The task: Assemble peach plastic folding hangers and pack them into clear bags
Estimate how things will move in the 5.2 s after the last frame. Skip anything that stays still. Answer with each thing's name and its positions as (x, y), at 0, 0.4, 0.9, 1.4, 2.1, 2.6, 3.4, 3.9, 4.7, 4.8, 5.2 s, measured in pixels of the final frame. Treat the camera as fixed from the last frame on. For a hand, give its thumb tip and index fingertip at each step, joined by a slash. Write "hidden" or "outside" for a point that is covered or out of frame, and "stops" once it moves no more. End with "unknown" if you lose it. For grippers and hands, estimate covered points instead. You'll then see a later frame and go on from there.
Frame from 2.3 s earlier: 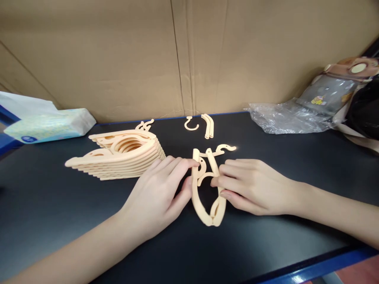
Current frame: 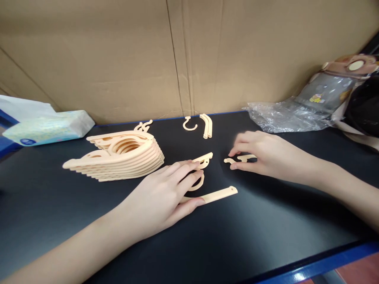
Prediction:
peach folding hanger: (198, 186) (203, 185) (200, 174) (201, 174) (202, 174) (204, 174) (203, 174) (203, 177) stops
small peach hanger clip: (242, 159) (240, 159) (230, 157) (230, 161) (231, 164) (230, 170) (232, 167) (232, 170) (233, 173) stops
left hand: (202, 198)/(204, 176) (205, 204)/(204, 204) (198, 186)/(198, 190) (198, 186)/(198, 189) (199, 190)/(205, 184) (199, 190)/(205, 191) (199, 191)/(200, 190) (198, 191)/(200, 191) (198, 191)/(201, 191) stops
right hand: (232, 165)/(231, 159) (235, 161)/(235, 163) (227, 161)/(228, 166) (221, 174)/(228, 174) (221, 175)/(241, 177) (227, 178)/(238, 179) (223, 176)/(241, 180) (223, 177)/(242, 180) (224, 179)/(238, 181) stops

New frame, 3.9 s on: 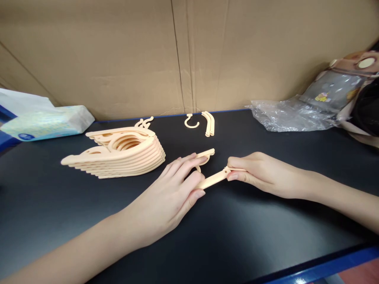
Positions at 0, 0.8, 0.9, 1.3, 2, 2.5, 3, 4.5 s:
right hand: (226, 176)/(246, 180) (227, 178)/(241, 180) (227, 179)/(241, 181) (228, 181)/(241, 179) (227, 184)/(246, 185) (227, 192)/(246, 188) (224, 186)/(247, 180) (226, 184)/(242, 179)

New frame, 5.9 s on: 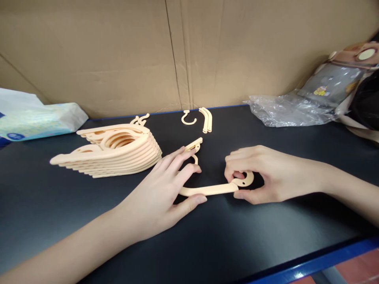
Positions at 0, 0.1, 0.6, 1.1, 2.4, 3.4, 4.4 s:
peach folding hanger: (200, 183) (200, 186) (198, 181) (198, 184) (205, 180) (212, 176) (211, 182)
small peach hanger clip: (246, 179) (246, 184) (238, 172) (226, 174) hidden hidden hidden
left hand: (203, 197)/(201, 176) (204, 199)/(201, 174) (204, 195)/(201, 168) (205, 199)/(201, 157) (191, 178)/(195, 145) (189, 173)/(195, 151) (207, 205)/(200, 152)
right hand: (235, 194)/(238, 189) (237, 200)/(237, 195) (234, 182)/(232, 174) (230, 198)/(227, 185) (241, 169)/(214, 177) (231, 164)/(227, 162) (222, 213)/(203, 165)

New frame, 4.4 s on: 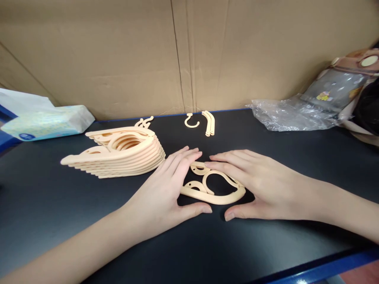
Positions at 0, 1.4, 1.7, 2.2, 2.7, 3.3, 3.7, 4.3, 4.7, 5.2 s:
peach folding hanger: (213, 185) (211, 174) (210, 175) (211, 178) (211, 178) (212, 181) (213, 181) (210, 182) (209, 187) (116, 133)
left hand: (209, 208)/(203, 155) (206, 196)/(203, 155) (203, 194)/(205, 155) (202, 196)/(207, 158) (202, 197)/(209, 162) (207, 205)/(206, 161) (198, 193)/(208, 159) (207, 201)/(207, 159) (205, 201)/(211, 161) (118, 149)/(118, 106)
right hand: (224, 217)/(206, 168) (226, 171)/(243, 177) (226, 172)/(244, 178) (226, 174)/(242, 180) (227, 175)/(244, 179) (226, 169)/(247, 178) (226, 170)/(245, 179) (226, 180)/(244, 183) (226, 186)/(235, 190) (223, 169)/(220, 180)

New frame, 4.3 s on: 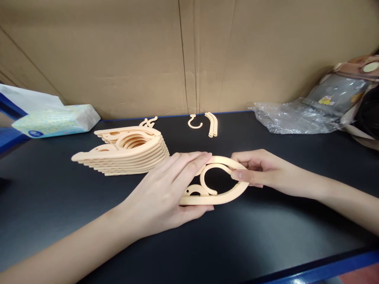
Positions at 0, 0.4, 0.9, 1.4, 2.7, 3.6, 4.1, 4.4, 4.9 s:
peach folding hanger: (213, 181) (212, 186) (123, 131) (122, 139) (124, 139) (124, 139) (123, 138) (124, 139) (119, 138)
left hand: (210, 200)/(210, 159) (208, 199)/(214, 161) (125, 146)/(126, 106) (124, 155)/(123, 115) (110, 152)/(114, 118) (110, 156)/(117, 122) (111, 158)/(117, 121) (112, 163)/(117, 117) (117, 153)/(116, 100)
right hand: (229, 179)/(246, 183) (229, 185)/(237, 189) (226, 169)/(223, 180) (226, 172)/(224, 181) (228, 177)/(225, 185) stops

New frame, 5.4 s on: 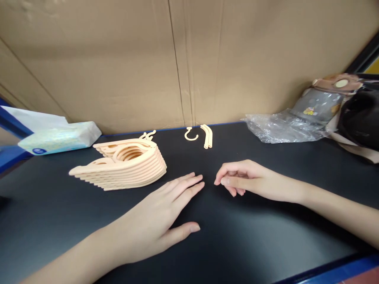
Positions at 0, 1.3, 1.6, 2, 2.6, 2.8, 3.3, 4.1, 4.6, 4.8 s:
pair of curved peach hanger arms: (208, 135) (223, 149) (216, 196) (218, 205) stops
peach hanger hook: (190, 135) (190, 135) (190, 135) (190, 135) (190, 135) (188, 135) (188, 169) (192, 190) stops
pair of small peach hanger clips: (148, 135) (148, 135) (148, 135) (148, 135) (148, 135) (148, 135) (148, 135) (148, 135) (145, 138) (160, 140)
left hand: (194, 225)/(207, 186) (197, 218)/(202, 184) (197, 216)/(206, 189) (197, 225)/(205, 214) (196, 226)/(212, 216) (200, 233)/(213, 206) (184, 195)/(196, 175) (186, 200)/(195, 191) (184, 203)/(195, 191) (185, 203)/(195, 194)
right hand: (219, 180)/(217, 188) (226, 150)/(231, 149) (220, 203)/(230, 196) (219, 215)/(229, 203) (206, 162)/(205, 158) (199, 151)/(192, 140) (209, 181)/(192, 177) (191, 144)/(184, 144) (155, 136)/(135, 138) (172, 137)/(153, 136)

